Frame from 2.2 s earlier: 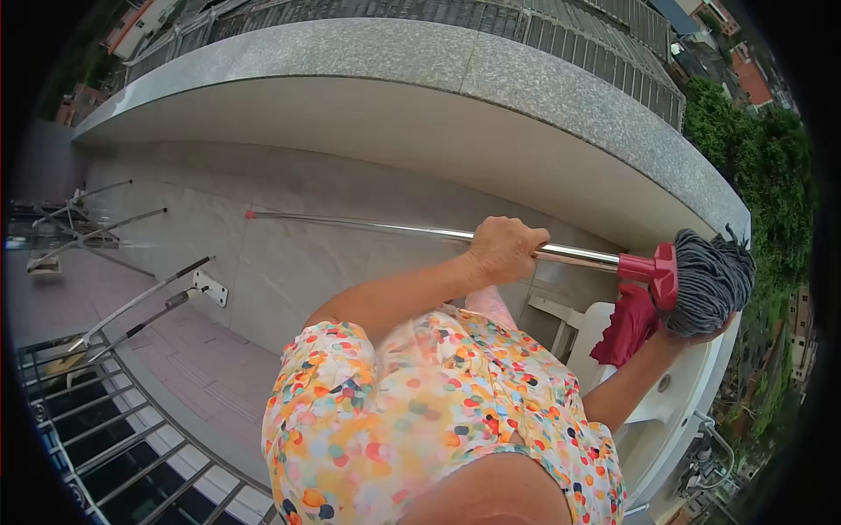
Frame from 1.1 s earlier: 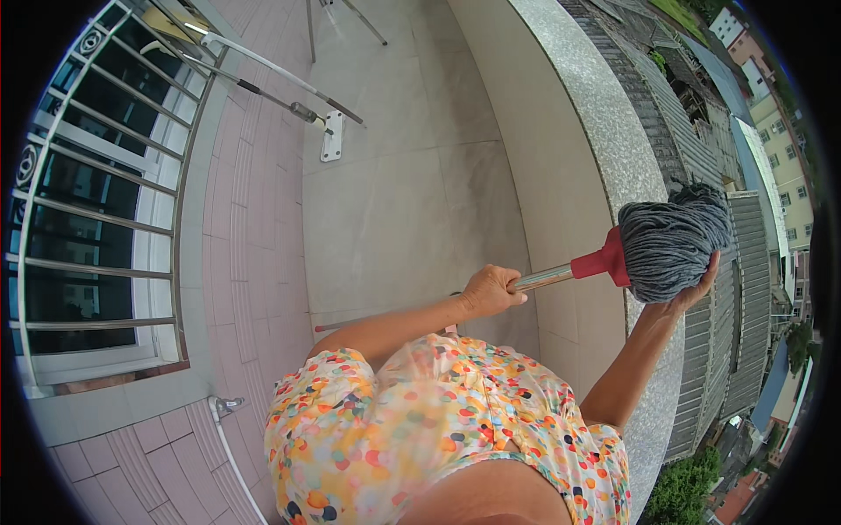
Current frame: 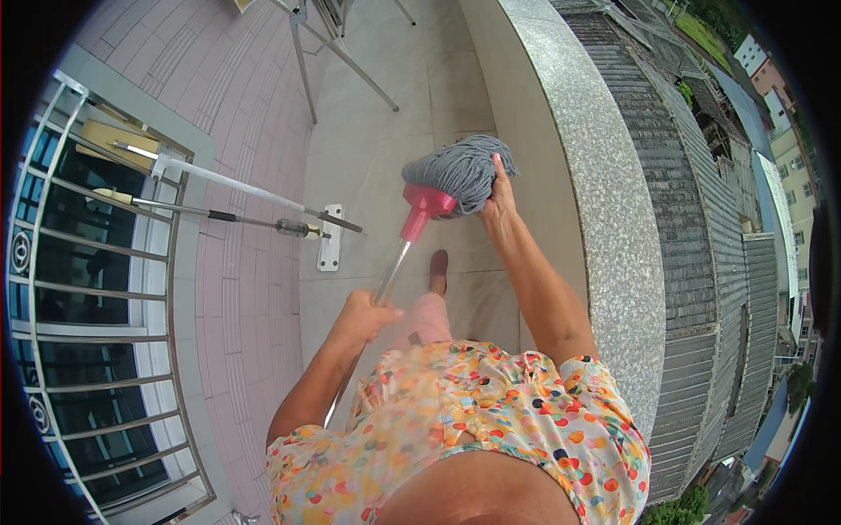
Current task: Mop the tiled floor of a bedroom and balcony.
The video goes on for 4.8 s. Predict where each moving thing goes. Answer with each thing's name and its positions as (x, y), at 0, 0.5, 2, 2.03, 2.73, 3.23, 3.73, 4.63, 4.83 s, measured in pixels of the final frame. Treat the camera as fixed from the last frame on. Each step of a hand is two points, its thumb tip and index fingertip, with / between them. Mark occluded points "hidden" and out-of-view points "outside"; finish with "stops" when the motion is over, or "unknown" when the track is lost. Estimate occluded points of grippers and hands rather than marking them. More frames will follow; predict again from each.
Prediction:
string mop with gray head and steel handle: (397, 265) (404, 278) (378, 280) (377, 283) (364, 298) (370, 333) (374, 336) (374, 339) (381, 349)
left hand: (400, 314)/(390, 315) (414, 323)/(406, 322) (388, 320)/(381, 317) (386, 322)/(378, 319) (374, 338)/(366, 338) (387, 369)/(378, 370) (391, 373)/(383, 373) (398, 378)/(390, 381) (401, 381)/(393, 385)
right hand: (491, 157)/(472, 154) (481, 217)/(469, 215) (574, 284)/(573, 286) (566, 279)/(565, 282) (596, 287)/(587, 290) (579, 258)/(578, 250) (555, 317)/(549, 315) (492, 264)/(488, 268) (535, 308)/(537, 308)

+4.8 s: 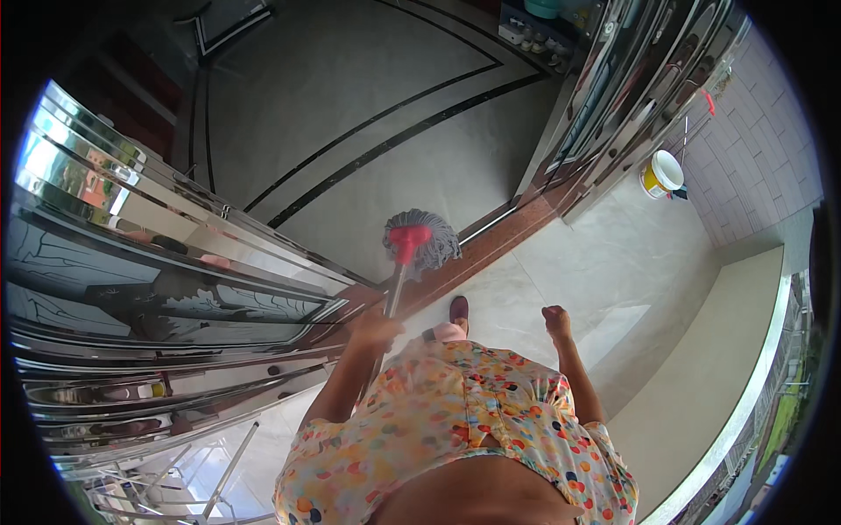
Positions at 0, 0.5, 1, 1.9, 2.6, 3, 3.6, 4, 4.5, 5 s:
string mop with gray head and steel handle: (397, 289) (390, 301) (367, 337) (369, 338) (360, 342) (352, 339) (342, 332) (333, 321) (333, 315) (333, 337)
left hand: (402, 325)/(394, 326) (398, 345)/(400, 342) (395, 362)/(394, 367) (404, 359)/(402, 365) (396, 359)/(394, 363) (390, 351)/(391, 358) (382, 341)/(379, 346) (371, 333)/(374, 341) (371, 327)/(374, 329) (370, 346)/(367, 350)
right hand: (542, 313)/(544, 314) (573, 358)/(573, 364) (549, 246)/(550, 250) (563, 277)/(569, 276) (597, 247)/(602, 245) (529, 237)/(534, 235) (488, 233)/(494, 230) (494, 213)/(500, 211) (420, 161)/(423, 162) (488, 221)/(494, 223)

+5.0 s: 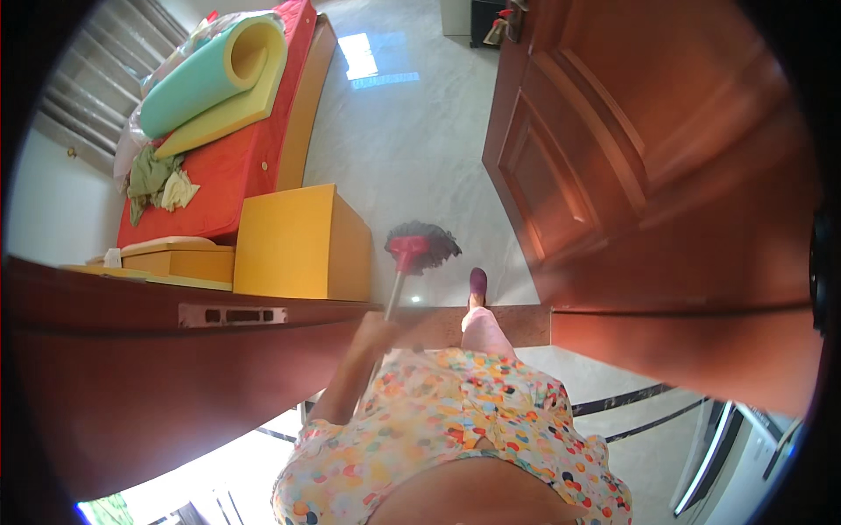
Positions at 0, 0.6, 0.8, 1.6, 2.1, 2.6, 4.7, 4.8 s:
string mop with gray head and steel handle: (396, 293) (382, 280) (392, 287) (405, 270) (392, 272) (413, 276) (360, 245) (372, 264)
left hand: (401, 330)/(396, 330) (389, 320)/(384, 322) (393, 324)/(387, 324) (409, 308)/(402, 308) (398, 308)/(393, 311) (415, 311)/(408, 314) (368, 262)/(365, 263) (372, 335)/(370, 340)
right hand: (536, 370)/(535, 375) (506, 277)/(509, 277) (503, 293)/(506, 299) (554, 360)/(555, 364) (553, 349)/(556, 354) (549, 371)/(554, 375) (559, 332)/(559, 335) (534, 304)/(535, 306)

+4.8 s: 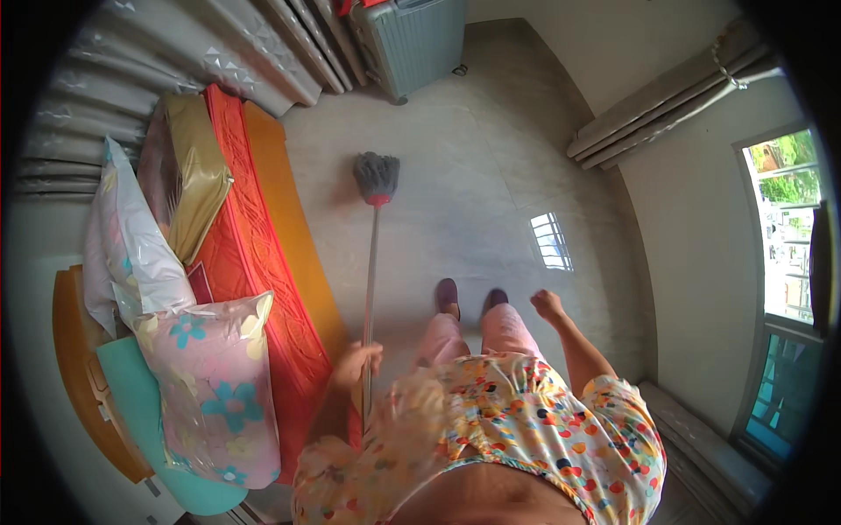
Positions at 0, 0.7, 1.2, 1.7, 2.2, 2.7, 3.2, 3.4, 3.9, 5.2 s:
string mop with gray head and steel handle: (372, 276) (368, 312) (368, 280) (484, 252) (459, 267) (357, 216) (388, 187) (423, 183) (375, 158) (448, 160)
left hand: (379, 348)/(377, 353) outside (210, 510)/outside (308, 245)/(311, 224) (251, 311)/(268, 348) (183, 413)/(229, 439) (147, 287)/(159, 317) (224, 285)/(238, 315) (160, 332)/(194, 363) (234, 22)/(217, 51)
right hand: (534, 304)/(535, 305) (342, 352)/(349, 355) (339, 303)/(343, 303) (498, 246)/(500, 250) (464, 287)/(464, 284) (345, 211)/(345, 213) (389, 197)/(389, 196) (422, 198)/(419, 202) (371, 172)/(375, 171) (453, 206)/(454, 206)

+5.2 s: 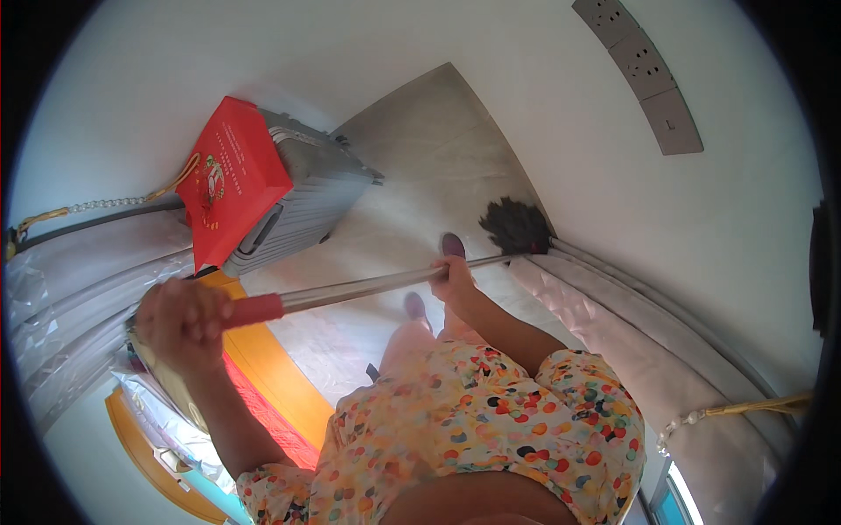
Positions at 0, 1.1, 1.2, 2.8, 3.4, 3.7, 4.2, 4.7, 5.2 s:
string mop with gray head and steel handle: (423, 276) (440, 197) (451, 227) (447, 218) (421, 267) (479, 268) (434, 282) (498, 396) (480, 412)
left hand: (163, 289)/(175, 331) (88, 414)/(126, 436) (122, 328)/(141, 355) (125, 403)/(163, 437) (205, 303)/(216, 334) (345, 310)/(345, 336) (244, 447)/(259, 467) outside outside
right hand: (441, 259)/(442, 260) (421, 185)/(423, 186) (444, 219)/(444, 220) (421, 201)/(415, 204) (454, 241)/(450, 242) (508, 243)/(508, 243) (416, 271)/(413, 274) (441, 363)/(439, 366) (457, 338)/(457, 341)

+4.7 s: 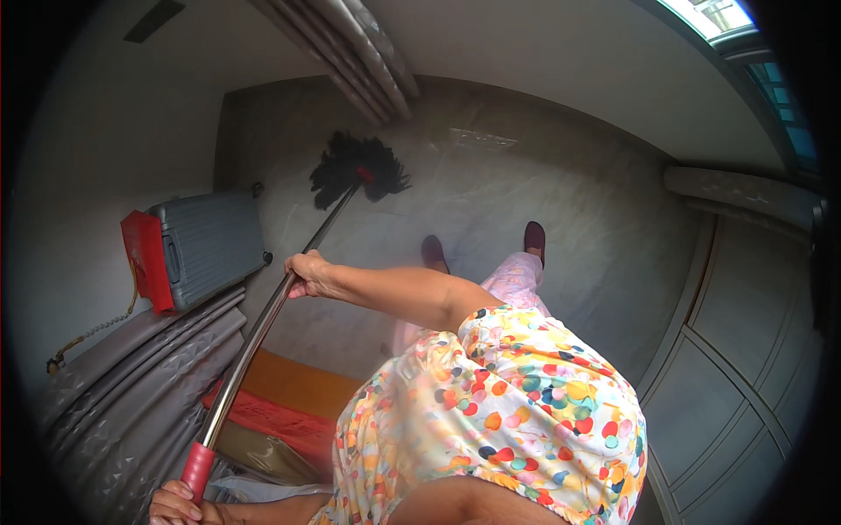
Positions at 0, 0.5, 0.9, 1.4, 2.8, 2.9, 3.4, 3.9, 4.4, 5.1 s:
string mop with gray head and steel handle: (290, 278) (244, 293) (373, 204) (309, 288) (340, 175) (353, 169) (317, 270) (292, 310) (294, 187) (324, 212)
left hand: (151, 524)/outside (147, 495)/(168, 504) (214, 346)/(225, 377) (177, 519)/outside (170, 343)/(193, 367) (188, 321)/(203, 352) (193, 485)/(213, 502) outside (150, 429)/(178, 446) (190, 454)/(218, 479)
right hand: (287, 266)/(289, 270) (290, 232)/(294, 235) (413, 157)/(412, 161) (308, 268)/(309, 276) (383, 132)/(385, 140) (394, 133)/(396, 141) (328, 239)/(328, 247) (289, 298)/(293, 303) (336, 140)/(341, 144) (341, 172)/(345, 173)

